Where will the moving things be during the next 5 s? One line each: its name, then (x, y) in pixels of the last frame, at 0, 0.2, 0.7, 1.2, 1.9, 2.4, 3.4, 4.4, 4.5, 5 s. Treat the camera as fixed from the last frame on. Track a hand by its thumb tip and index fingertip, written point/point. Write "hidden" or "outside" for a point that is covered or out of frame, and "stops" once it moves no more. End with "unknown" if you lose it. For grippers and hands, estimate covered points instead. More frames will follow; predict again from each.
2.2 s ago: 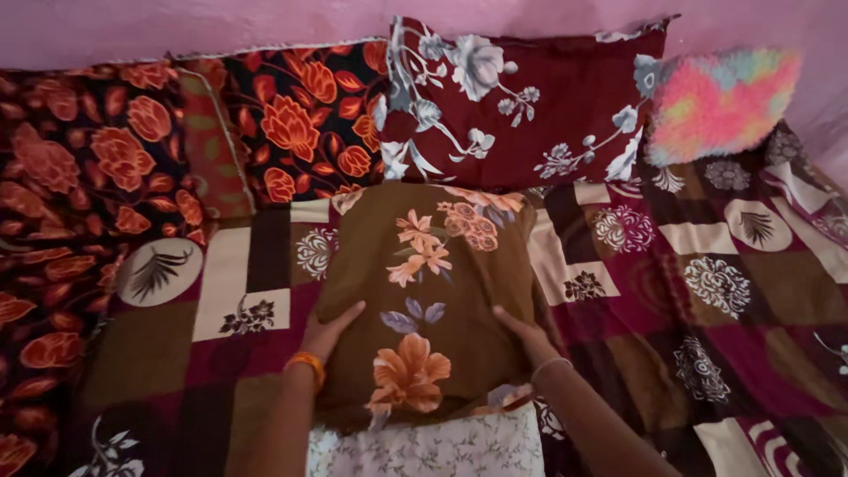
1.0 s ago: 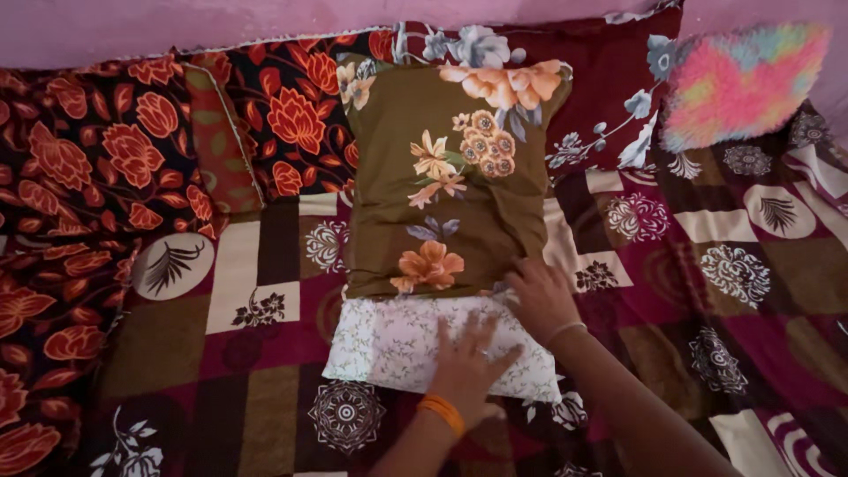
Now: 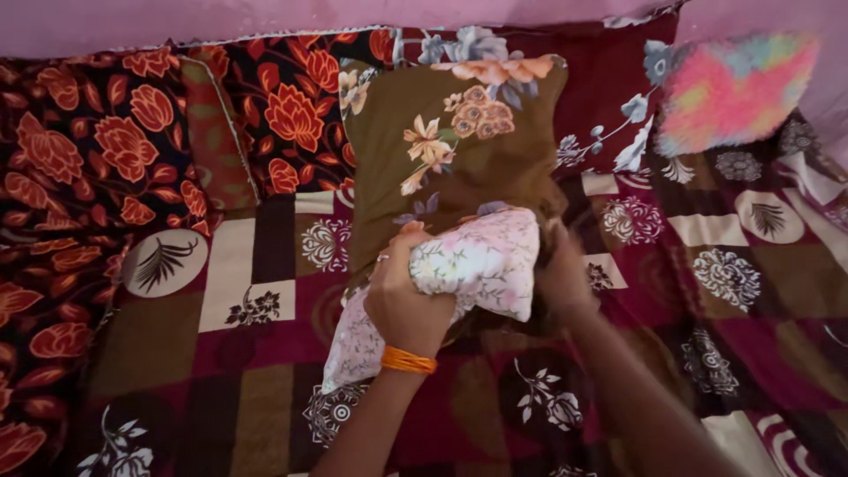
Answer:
olive-brown floral pillowcase: (453, 162) (460, 157) (474, 178) (470, 198) (461, 202) (468, 204) (462, 199) (461, 194) (464, 191) (463, 167)
white pillow with small leaf print: (457, 272) (462, 284) (484, 323) (473, 357) (448, 362) (448, 362) (448, 362) (472, 360) (467, 343) (437, 293)
left hand: (446, 261)/(430, 237) (457, 289)/(442, 250) (483, 325)/(493, 286) (543, 407)/(539, 356) (530, 356)/(533, 349) (505, 368)/(501, 367) (391, 305)/(400, 305) (445, 354)/(470, 355) (440, 335)/(456, 334) (432, 273)/(439, 265)
right hand: (518, 253)/(549, 209) (527, 294)/(553, 263) (577, 331)/(589, 308) (607, 348)/(613, 334) (543, 350)/(546, 317) (564, 333)/(561, 314) (581, 313)/(574, 290) (593, 321)/(595, 300) (588, 316)/(597, 295) (580, 347)/(582, 309)

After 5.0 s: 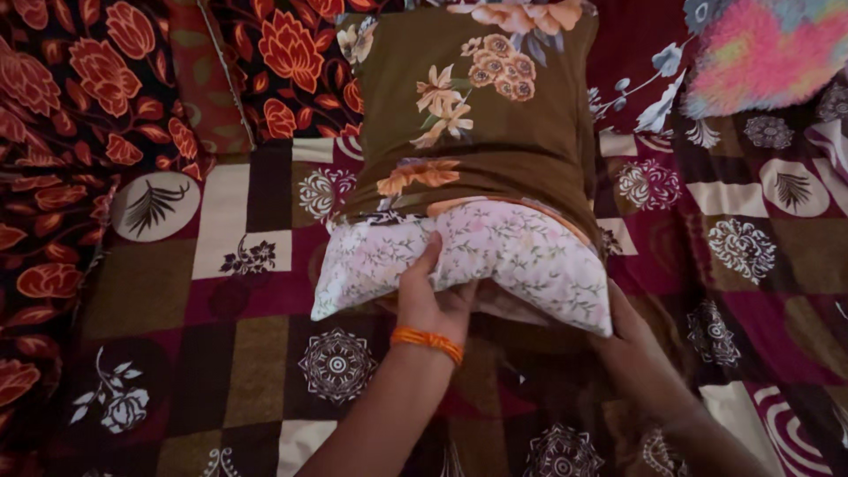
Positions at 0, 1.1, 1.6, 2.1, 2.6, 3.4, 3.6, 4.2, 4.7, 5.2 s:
olive-brown floral pillowcase: (474, 126) (473, 143) (469, 157) (465, 157) (480, 153) (466, 152) (466, 148) (470, 173) (467, 183) (467, 170)
white pillow with small leaf print: (464, 258) (476, 286) (468, 308) (461, 306) (466, 313) (452, 302) (447, 299) (406, 333) (402, 348) (398, 363)
left hand: (435, 238)/(442, 230) (448, 273)/(449, 265) (473, 300)/(473, 294) (473, 303)/(474, 297) (474, 304)/(471, 294) (470, 294)/(471, 286) (468, 293)/(471, 290) (475, 308)/(518, 335) (356, 287)/(368, 281) (352, 276)/(354, 279)
right hand: (582, 322)/(587, 284) (604, 387)/(600, 365) (560, 310)/(578, 278) (549, 310)/(557, 286) (549, 304)/(570, 290) (574, 318)/(575, 301) (570, 317)/(561, 297) (542, 347)/(545, 330) (501, 381)/(488, 354) (432, 316)/(437, 259)

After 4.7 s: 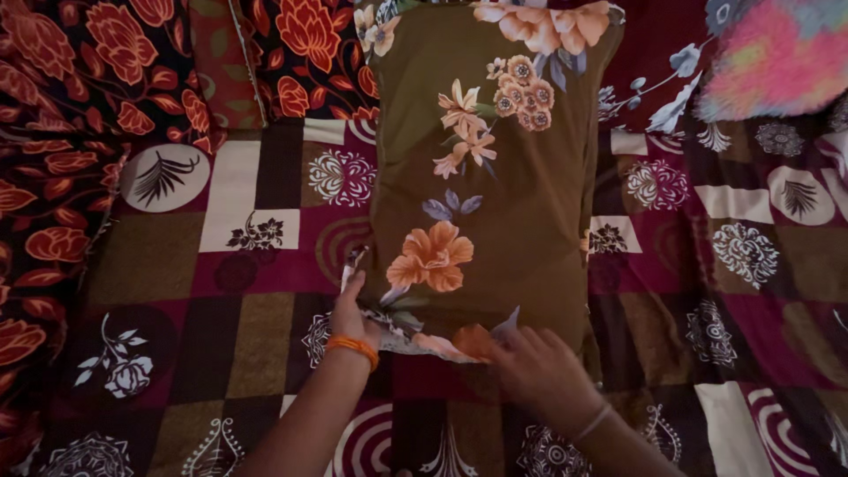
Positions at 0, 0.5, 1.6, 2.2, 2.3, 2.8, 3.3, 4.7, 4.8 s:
olive-brown floral pillowcase: (484, 172) (486, 159) (480, 184) (482, 184) (481, 182) (483, 184) (478, 187) stops
white pillow with small leaf print: (429, 329) (444, 339) stops
left hand: (363, 269)/(374, 265) (360, 258)/(362, 262) (326, 337)/(313, 328) (346, 340)/(353, 330) (312, 367)/(329, 350) (403, 367)/(397, 342) (396, 358)/(402, 347) (472, 398)/(478, 385) (476, 413)/(481, 397)
right hand: (504, 374)/(493, 347) (440, 305)/(450, 248) (459, 348)/(449, 327) (468, 357)/(463, 328) (488, 358)/(484, 333) (556, 376)/(547, 360) (561, 376)/(561, 353) (580, 437)/(594, 420) (589, 440)/(600, 419)

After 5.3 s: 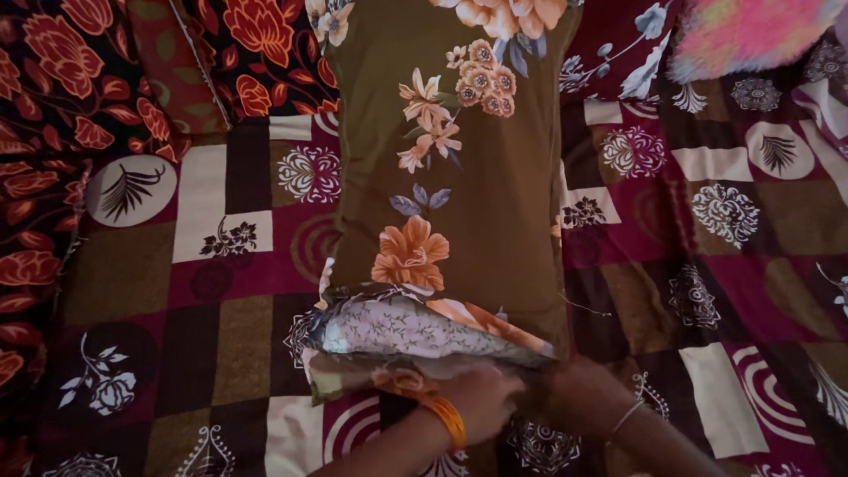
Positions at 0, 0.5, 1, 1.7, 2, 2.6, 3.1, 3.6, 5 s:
left hand: (513, 409)/(515, 393) (397, 357)/(381, 358) (334, 366)/(341, 352) (323, 312)/(333, 302) (300, 394)/(321, 375) (308, 329)/(305, 336) (304, 316)/(305, 307) (315, 323)/(307, 308) (349, 323)/(359, 308)
right hand: (528, 412)/(540, 395) (556, 371)/(555, 361) (555, 355)/(566, 344) (481, 330)/(485, 317) (477, 379)/(463, 363) (383, 357)/(373, 316) (392, 319)/(390, 299) (529, 323)/(512, 297) (585, 366)/(591, 336)

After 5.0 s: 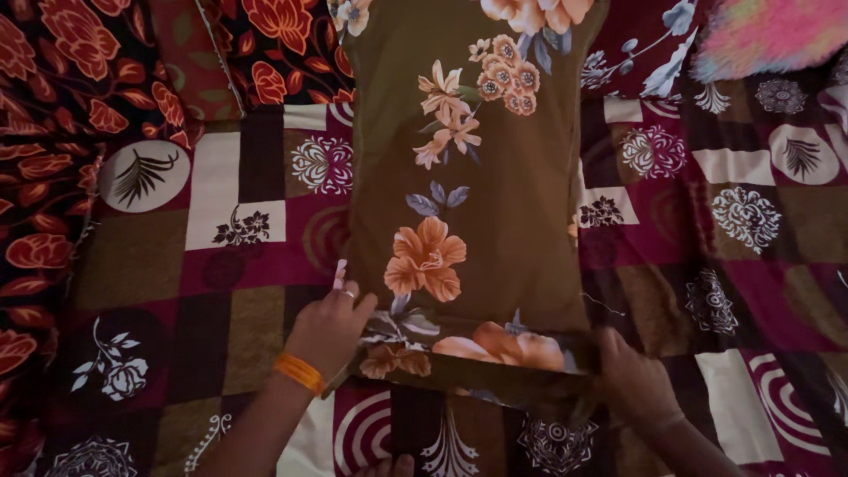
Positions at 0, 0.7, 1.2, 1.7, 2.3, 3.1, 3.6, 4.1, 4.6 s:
left hand: (358, 316)/(369, 302) (365, 360)/(359, 322) (328, 378)/(344, 365) (334, 355)/(330, 346) (322, 349)/(335, 322) (303, 335)/(311, 326) (332, 360)/(321, 330) (366, 361)/(359, 336) (342, 361)/(362, 341)
right hand: (594, 370)/(601, 340) (577, 390)/(569, 345) (577, 407)/(574, 385) (555, 400)/(555, 377) (560, 410)/(535, 366) (577, 380)/(581, 366) (565, 401)/(559, 367) (546, 376)/(555, 351) (558, 388)/(559, 374)

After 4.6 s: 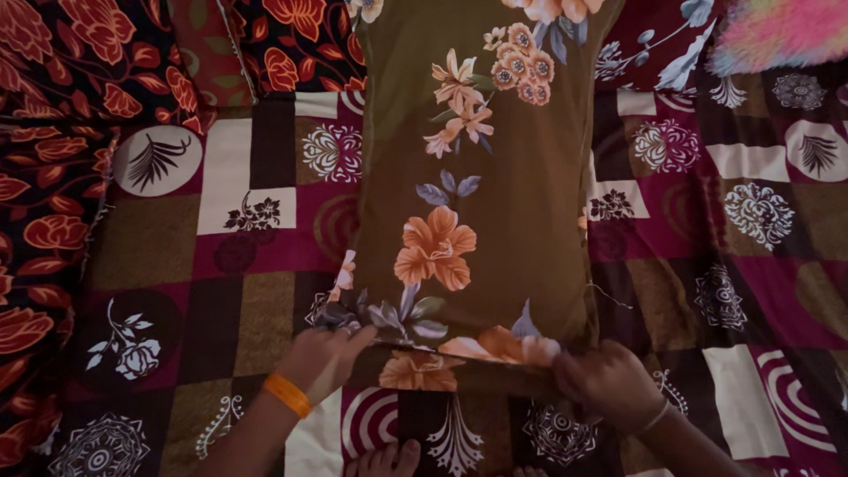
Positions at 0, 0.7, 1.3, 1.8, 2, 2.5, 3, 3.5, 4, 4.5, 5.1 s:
olive-brown floral pillowcase: (474, 162) (477, 161) (474, 160) (479, 163) (478, 161) (537, 216) (380, 169) (365, 228) (336, 238) (415, 227) (425, 231)
left hand: (349, 348)/(368, 329) (312, 358)/(313, 340) (373, 288)/(364, 265) (487, 359)/(504, 301) (458, 305)/(486, 256) (447, 249)/(450, 216) (268, 168)/(278, 140) (219, 255)/(235, 222) (206, 291)/(226, 289) (222, 161)/(225, 161) (467, 323)/(475, 261)
right hand: (564, 381)/(565, 367) (587, 370)/(598, 358) (604, 310)/(598, 315) (555, 277)/(557, 291) (554, 267)/(539, 281) (603, 267)/(549, 272) (597, 232)/(537, 250) (548, 225)/(498, 226) (503, 194)/(496, 186) (580, 368)/(567, 331) (617, 263)/(609, 265)

